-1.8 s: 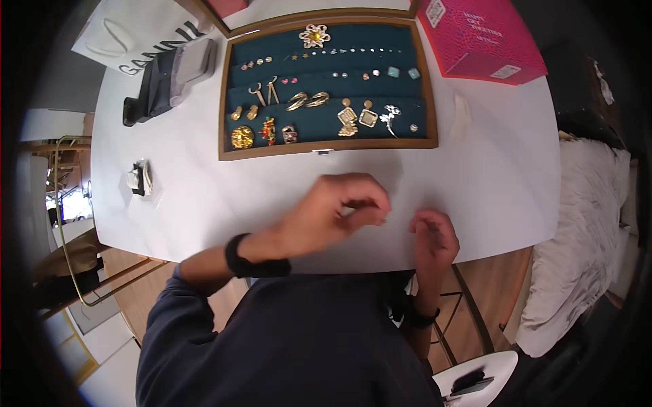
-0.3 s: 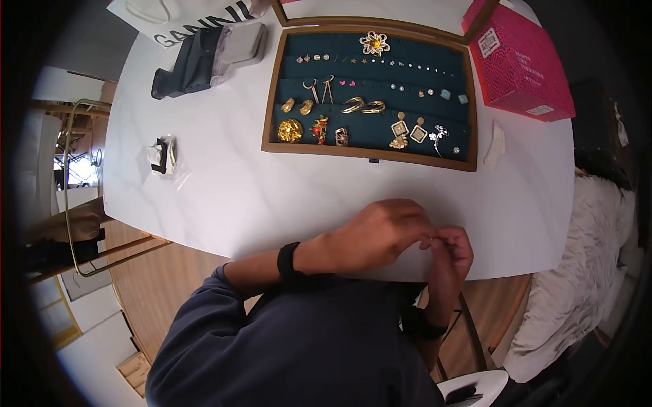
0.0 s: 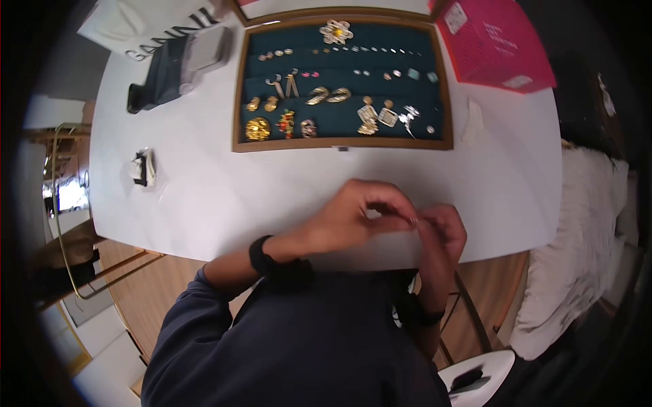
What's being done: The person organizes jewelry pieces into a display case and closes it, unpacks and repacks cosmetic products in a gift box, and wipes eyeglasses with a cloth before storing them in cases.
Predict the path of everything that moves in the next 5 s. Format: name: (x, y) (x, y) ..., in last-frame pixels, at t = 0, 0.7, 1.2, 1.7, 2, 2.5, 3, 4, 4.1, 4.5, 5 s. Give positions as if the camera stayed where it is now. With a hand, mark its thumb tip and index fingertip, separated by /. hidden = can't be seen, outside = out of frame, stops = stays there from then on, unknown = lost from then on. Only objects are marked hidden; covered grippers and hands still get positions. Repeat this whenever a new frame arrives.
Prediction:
small silver drop earring: (416, 222) (413, 199) (412, 196) (416, 204) (412, 203) (411, 194) (434, 105) (431, 106) stops
left hand: (402, 229)/(410, 221) (401, 203)/(411, 191) (404, 201)/(409, 191) (409, 211)/(414, 204) (399, 206)/(410, 199) (394, 187)/(401, 182) (424, 91)/(428, 90) (423, 93)/(432, 94) (427, 91)/(437, 91) (427, 97)/(429, 94) (428, 98)/(425, 96)
right hand: (418, 220)/(422, 211) (412, 204)/(422, 191) (413, 203)/(417, 194) (414, 207)/(418, 195) (408, 207)/(412, 201) (412, 206)/(420, 196) (450, 220)/(453, 215) stops

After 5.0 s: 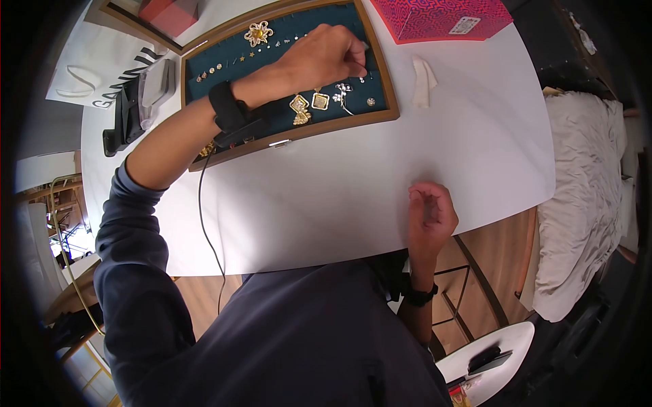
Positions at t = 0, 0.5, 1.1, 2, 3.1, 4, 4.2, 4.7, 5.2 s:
left hand: (360, 69)/(358, 68) (361, 74)/(354, 70) (364, 80)/(355, 70) (387, 305)/(384, 297) (344, 365)/(350, 341) unknown
right hand: (415, 193)/(417, 188) (414, 194)/(416, 188) (412, 195)/(413, 191) (427, 194)/(426, 181) (363, 126)/(339, 102) (528, 131)/(536, 119) (528, 129)/(536, 119) (534, 129)/(543, 125) (534, 130)/(543, 126)

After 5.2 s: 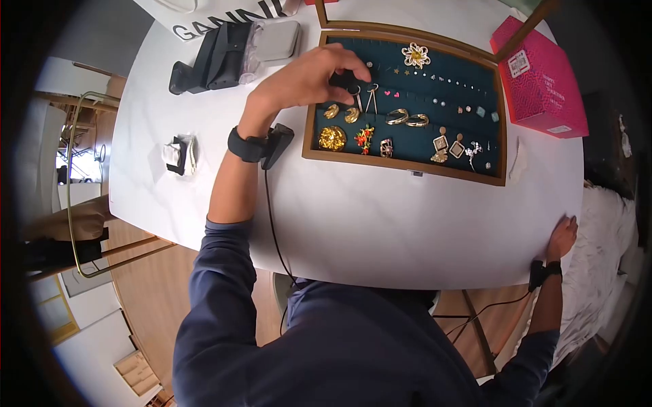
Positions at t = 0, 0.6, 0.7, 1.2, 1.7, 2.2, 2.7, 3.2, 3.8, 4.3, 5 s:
left hand: (352, 93)/(366, 78) (349, 94)/(353, 82) (349, 94)/(355, 81) (348, 94)/(356, 85) (349, 95)/(356, 85) (344, 73)/(348, 64) (336, 35)/(307, 56) (327, 20)/(309, 52) (322, 26)/(311, 56) (333, 38)/(319, 46) (339, 41)/(318, 48)

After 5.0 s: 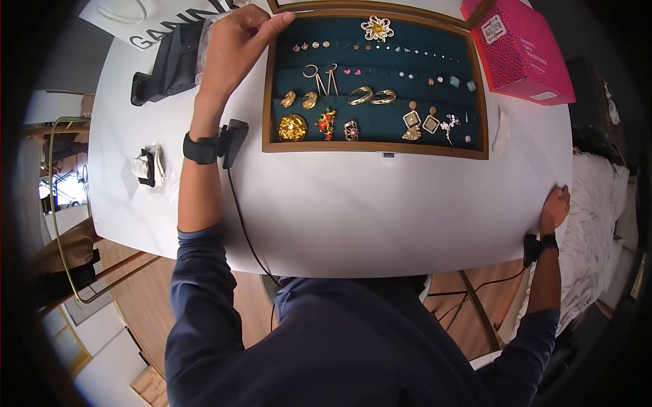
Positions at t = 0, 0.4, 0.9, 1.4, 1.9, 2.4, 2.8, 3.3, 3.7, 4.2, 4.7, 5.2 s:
hoop earring with dangling bars: (315, 75) (315, 75) (315, 75) (315, 75) (315, 77) (296, 73) (289, 80) (289, 82) (285, 84) (284, 86) (278, 94) (278, 94)
hoop earring with dangling bars: (331, 77) (331, 77) (331, 77) (331, 77) (331, 77) (331, 77) (331, 77) (331, 77) (331, 77) (331, 77) (336, 80) (341, 68)
left hand: (287, 24)/(268, 35) (282, 24)/(275, 22) (289, 32)/(285, 25) (304, 76)/(315, 59) (304, 74)/(311, 60) (287, 70)/(292, 59) (280, 74)/(289, 64) (281, 79)/(287, 68) (281, 77)/(291, 62) (281, 81)/(289, 67) (326, 77)/(340, 60) (322, 65)/(331, 60)

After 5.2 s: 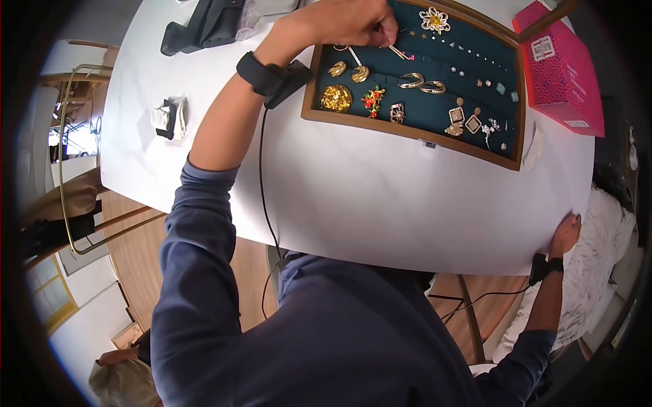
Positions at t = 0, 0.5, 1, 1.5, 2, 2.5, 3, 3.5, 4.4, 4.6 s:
hoop earring with dangling bars: (395, 50) (374, 40) (372, 45) (368, 53) (365, 61) (371, 63) (366, 52) stops
left hand: (378, 42)/(388, 39) (357, 28)/(365, 32) (357, 37)/(364, 38) (361, 37)/(362, 33) (369, 53)/(367, 36) (374, 55)/(374, 37) (353, 50)/(351, 38) (353, 10)/(344, 6) (112, 53)/(143, 94) unknown
right hand: (573, 214)/(579, 213) (573, 215)/(578, 214) (573, 214)/(579, 213) (573, 214)/(579, 214) (573, 214)/(579, 214) (573, 213)/(578, 214) (573, 214)/(578, 214) (572, 214)/(578, 214) (573, 216)/(581, 217) (593, 188)/(593, 184)

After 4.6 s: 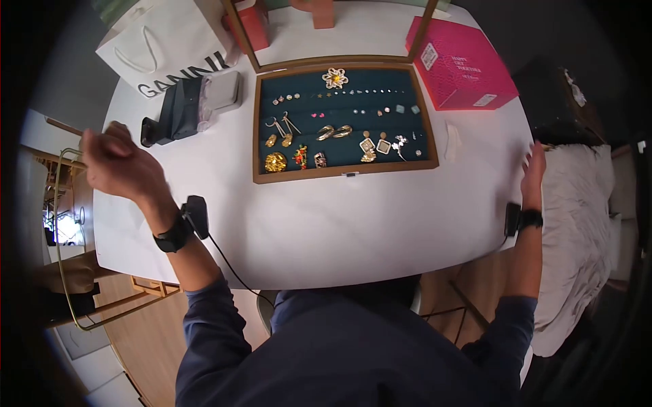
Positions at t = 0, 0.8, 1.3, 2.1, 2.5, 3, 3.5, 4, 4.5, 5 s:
left hand: (86, 131)/(113, 161) (72, 153)/(101, 168) (72, 153)/(100, 166) (74, 153)/(99, 168) (76, 143)/(104, 164) (78, 140)/(106, 163) stops
right hand: (532, 144)/(534, 141) (505, 85)/(504, 89) stops

